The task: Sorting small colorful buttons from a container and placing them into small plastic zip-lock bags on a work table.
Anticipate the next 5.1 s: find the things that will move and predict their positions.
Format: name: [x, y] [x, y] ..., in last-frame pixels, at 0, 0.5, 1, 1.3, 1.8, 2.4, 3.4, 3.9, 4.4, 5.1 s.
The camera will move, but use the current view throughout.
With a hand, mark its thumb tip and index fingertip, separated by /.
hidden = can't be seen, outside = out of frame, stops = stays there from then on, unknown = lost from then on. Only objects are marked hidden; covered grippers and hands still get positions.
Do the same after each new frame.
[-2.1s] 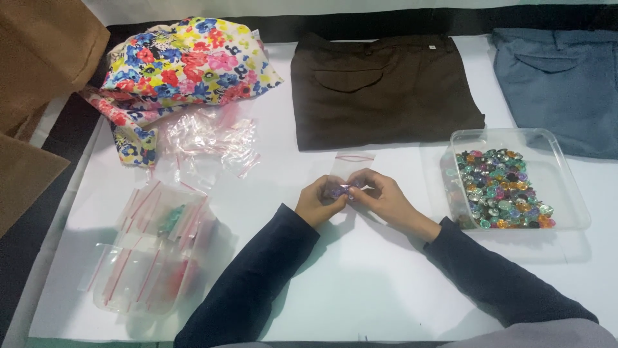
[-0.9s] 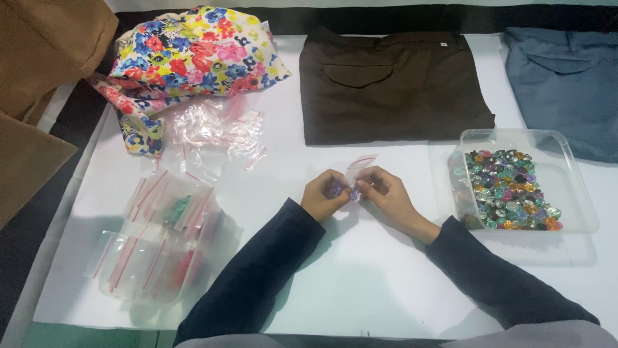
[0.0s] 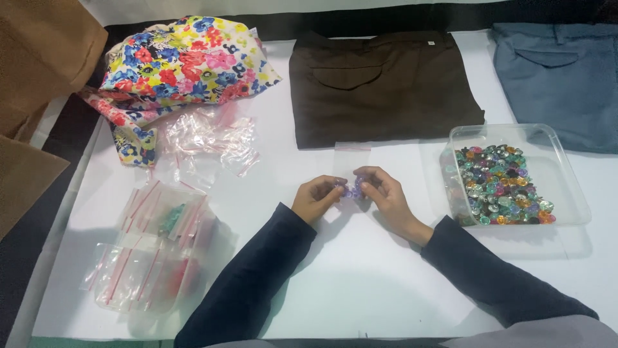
small zip-lock bag of purple buttons: [352, 175] [353, 182] [354, 181] [354, 181] [350, 177] [349, 177] [342, 185] [346, 175] stops
right hand: [363, 180]/[355, 173] [351, 185]/[349, 175] [352, 188]/[350, 181] [354, 188]/[352, 181] [353, 186]/[348, 177] [357, 186]/[349, 178] [349, 196]/[346, 180] [355, 187]/[353, 176] [358, 183]/[353, 182] [359, 181]/[351, 178]

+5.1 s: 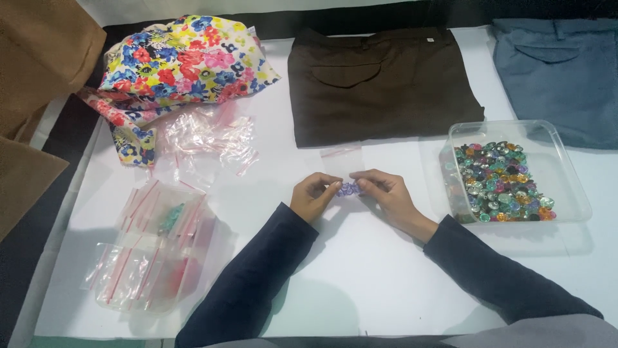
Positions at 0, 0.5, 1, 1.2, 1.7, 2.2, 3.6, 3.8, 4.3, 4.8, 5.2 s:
small zip-lock bag of purple buttons: [344, 172] [344, 177] [346, 176] [348, 176] [348, 187] [344, 197] [341, 201] [339, 201] [341, 190] stops
left hand: [341, 182]/[340, 182] [341, 185]/[340, 175] [348, 194]/[346, 184] [347, 197]/[341, 180] [342, 205]/[341, 195] [336, 184]/[334, 180] [341, 183]/[338, 183] [340, 179]/[340, 181] [330, 174]/[330, 180] stops
right hand: [359, 179]/[350, 176] [356, 186]/[350, 176] [349, 191]/[347, 178] [349, 193]/[347, 181] [354, 182]/[349, 183] [358, 178]/[354, 178] [344, 184]/[341, 182] [342, 183]/[340, 183] [355, 178]/[351, 177] [357, 174]/[353, 172] [347, 182]/[344, 178]

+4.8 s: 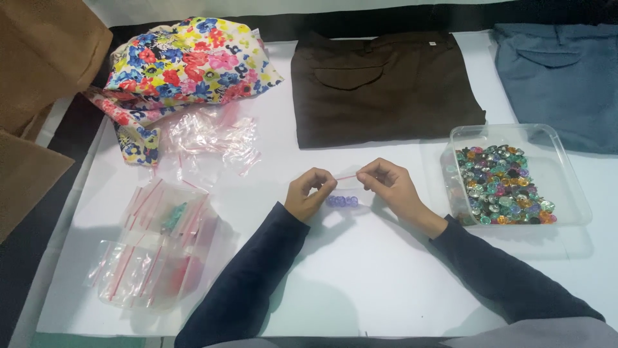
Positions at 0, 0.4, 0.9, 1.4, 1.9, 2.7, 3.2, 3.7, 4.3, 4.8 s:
small zip-lock bag of purple buttons: [344, 191] [342, 193] [322, 188] [257, 192] [197, 195] [227, 211] [223, 213] [223, 216] [224, 218] [223, 223]
clear plastic box of filled zip-lock bags: [156, 246] [156, 246] [156, 246] [161, 239] [176, 241] [192, 237] [193, 235] [192, 237] [197, 234] [189, 236]
left hand: [335, 181]/[333, 181] [334, 178]/[331, 180] [284, 208]/[265, 195] [208, 243]/[210, 238] [233, 256]/[228, 252] [223, 237]/[223, 233] [216, 238]/[215, 234] [226, 231]/[227, 231] [230, 235]/[226, 238] [236, 244]/[216, 228]
right hand: [359, 175]/[355, 174] [348, 184]/[345, 179] [333, 182]/[327, 178] [261, 179]/[256, 177] [195, 181]/[188, 174] [234, 216]/[230, 201] [223, 208]/[220, 201] [212, 217]/[237, 220] [189, 214]/[239, 225] [186, 208]/[222, 217]

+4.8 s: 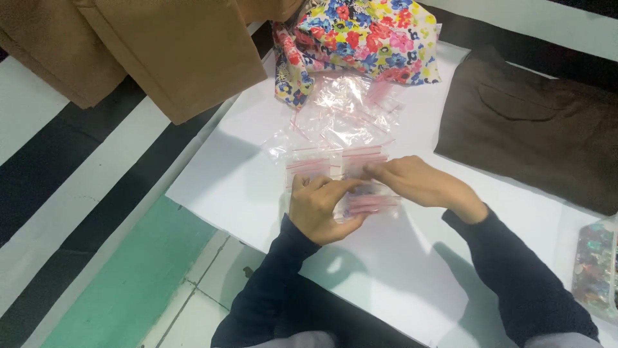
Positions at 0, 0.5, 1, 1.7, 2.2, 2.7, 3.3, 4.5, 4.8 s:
small zip-lock bag of purple buttons: [361, 187] [359, 184] [364, 188] [364, 189] [342, 176] [312, 163] [307, 161] hidden hidden
clear plastic box of filled zip-lock bags: [341, 184] [341, 184] [342, 184] [343, 188] [322, 179] [295, 171] [289, 164] stops
left hand: [368, 210]/[361, 188] [372, 214]/[361, 191] [364, 209]/[354, 199] [323, 224]/[293, 186] [322, 218]/[269, 194] [301, 216]/[256, 201] [304, 222]/[253, 215] [547, 265]/[564, 239] outside
right hand: [360, 159]/[362, 181] [366, 184]/[356, 192] [382, 162]/[385, 157] [400, 170]/[392, 174] [402, 167]/[361, 160] [357, 143]/[325, 139] [359, 140]/[328, 135] [539, 299]/[542, 303] outside

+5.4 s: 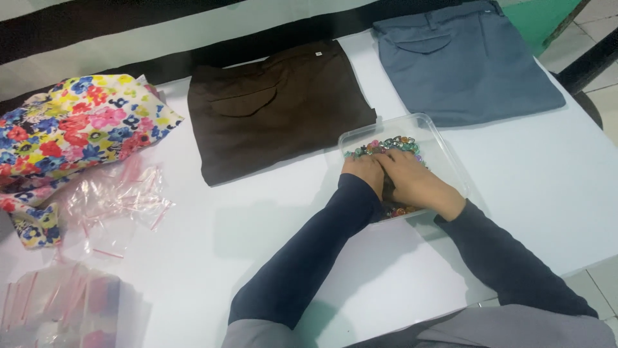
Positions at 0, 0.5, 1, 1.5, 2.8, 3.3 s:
small button: hidden hidden hidden hidden [389, 143] [317, 189]
left hand: [376, 182]/[372, 170] [374, 174]/[374, 158] [379, 173]/[383, 153] [375, 202]/[371, 187] [382, 148]/[385, 136] [318, 191]/[317, 182]
right hand: [396, 190]/[374, 157] [402, 171]/[382, 148] [399, 164]/[390, 151] [400, 195]/[386, 160] [393, 149]/[388, 144] [323, 196]/[317, 189]

